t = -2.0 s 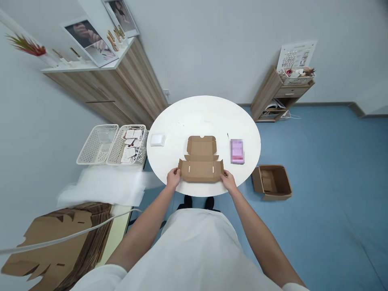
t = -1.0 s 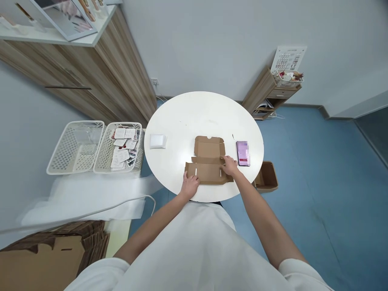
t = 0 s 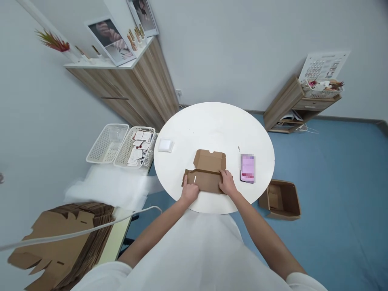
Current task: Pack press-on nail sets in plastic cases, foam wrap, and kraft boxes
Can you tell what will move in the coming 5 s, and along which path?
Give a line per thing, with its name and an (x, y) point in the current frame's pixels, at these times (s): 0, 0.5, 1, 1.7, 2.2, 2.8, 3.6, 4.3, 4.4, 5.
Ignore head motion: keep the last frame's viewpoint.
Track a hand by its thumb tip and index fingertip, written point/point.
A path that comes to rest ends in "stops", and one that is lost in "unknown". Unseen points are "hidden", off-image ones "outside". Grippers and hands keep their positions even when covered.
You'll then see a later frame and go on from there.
left hand: (198, 189)/(197, 191) (200, 188)/(198, 189) (185, 186)/(177, 174) (195, 183)/(191, 175) (190, 181)/(190, 179) (197, 191)/(193, 171) (200, 197)/(201, 172) (201, 198)/(202, 173) (200, 199)/(202, 174) (188, 193)/(189, 183)
right hand: (222, 180)/(219, 169) (212, 191)/(217, 170) (212, 190)/(215, 170) (210, 191)/(213, 171) (209, 196)/(213, 172) (210, 196)/(212, 172) (223, 196)/(230, 185) (215, 188)/(219, 185) stops

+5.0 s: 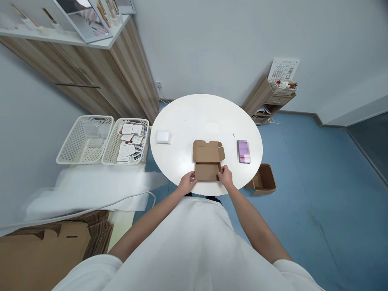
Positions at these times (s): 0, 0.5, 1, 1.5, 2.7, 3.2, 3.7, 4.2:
kraft cardboard mailer box: (207, 162) (208, 162) (207, 162) (212, 151) stops
white foam-wrapped nail case: (163, 137) (163, 137) (163, 137) (163, 137) (163, 137) (166, 142) (184, 154) (213, 157)
left hand: (196, 181)/(195, 172) (198, 178)/(194, 171) (200, 178)/(194, 171) (206, 165)/(198, 161) (159, 139)/(154, 136) (165, 148)/(162, 143) (182, 161)/(185, 156) (207, 163)/(202, 155)
right hand: (221, 174)/(221, 171) (220, 178)/(224, 173) (223, 175)/(221, 171) (226, 166)/(224, 162) (173, 143)/(176, 140) (171, 146)/(174, 142) (191, 160)/(194, 154) (217, 164)/(219, 157)

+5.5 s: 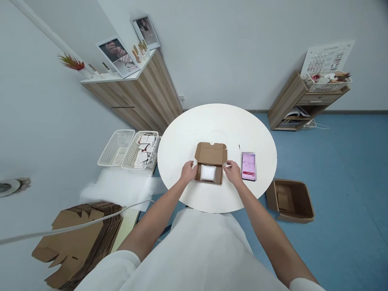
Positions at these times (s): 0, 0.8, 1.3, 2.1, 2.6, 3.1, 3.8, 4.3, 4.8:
kraft cardboard mailer box: (210, 164) (210, 163) (210, 157) (209, 166) (208, 168) (210, 173) (210, 173) (210, 174) (213, 175)
left hand: (196, 166)/(194, 162) (191, 149)/(197, 155) (193, 151)/(199, 153) (186, 154)/(195, 160) (197, 162)/(198, 163) (201, 178)/(196, 170) (197, 177)/(196, 172) (199, 180)/(198, 174) (204, 184)/(203, 172)
right hand: (225, 167)/(225, 162) (226, 150)/(221, 155) (223, 160)/(222, 149) (227, 160)/(223, 158) (224, 160)/(221, 162) (222, 177)/(225, 169) (224, 181)/(222, 177) (225, 183)/(223, 179) (228, 174)/(227, 175)

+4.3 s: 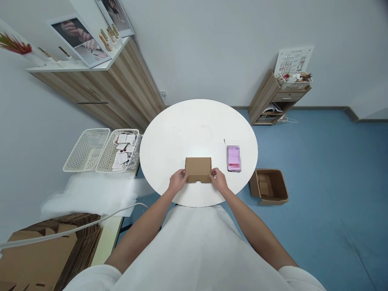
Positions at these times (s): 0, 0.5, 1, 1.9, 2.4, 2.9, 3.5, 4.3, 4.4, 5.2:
kraft cardboard mailer box: (198, 170) (202, 170) (200, 163) (200, 165) (201, 164) (200, 167) (194, 180) (202, 183) (204, 183) (210, 186)
left hand: (187, 176)/(186, 171) (192, 180)/(190, 168) (188, 164)/(186, 158) (185, 167)/(187, 157) (185, 161)/(187, 159) (187, 169)/(187, 163) (187, 187)/(182, 182) (191, 188)/(184, 178) (190, 188)/(183, 178) (192, 178)/(193, 176)
right hand: (212, 177)/(211, 173) (216, 168)/(215, 168) (214, 163)/(213, 156) (214, 160)/(211, 155) (214, 159)/(212, 158) (214, 166)/(213, 161) (209, 186)/(210, 180) (204, 189)/(211, 184) (204, 190)/(212, 184) (219, 187)/(219, 186)

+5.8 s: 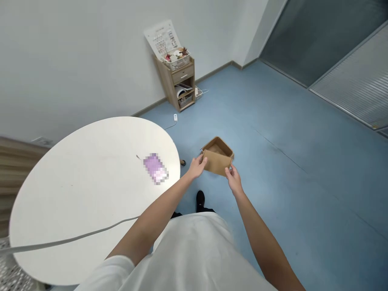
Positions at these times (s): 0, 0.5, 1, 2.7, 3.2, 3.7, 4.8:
left hand: (206, 159)/(203, 156) (197, 180)/(195, 173) (133, 218)/(135, 212) outside unknown
right hand: (226, 169)/(230, 164) (224, 181)/(227, 174) (171, 193)/(171, 184) outside outside outside outside

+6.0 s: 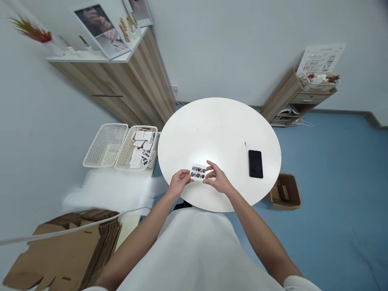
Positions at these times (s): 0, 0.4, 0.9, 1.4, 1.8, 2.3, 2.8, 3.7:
card of dark press-on nails: (198, 172) (192, 168) (172, 153) (171, 152) stops
left hand: (191, 174)/(190, 172) (188, 175)/(188, 159) (168, 159)/(169, 148) (167, 156)/(167, 147) (176, 162)/(175, 154) (208, 185)/(206, 178) (212, 187)/(209, 180) (212, 185)/(209, 176)
right hand: (203, 181)/(206, 161) (197, 177)/(198, 160) (175, 160)/(178, 149) (175, 157)/(176, 146) (202, 164)/(206, 156) (246, 172)/(253, 166) (252, 177)/(255, 170) (231, 183)/(233, 172)

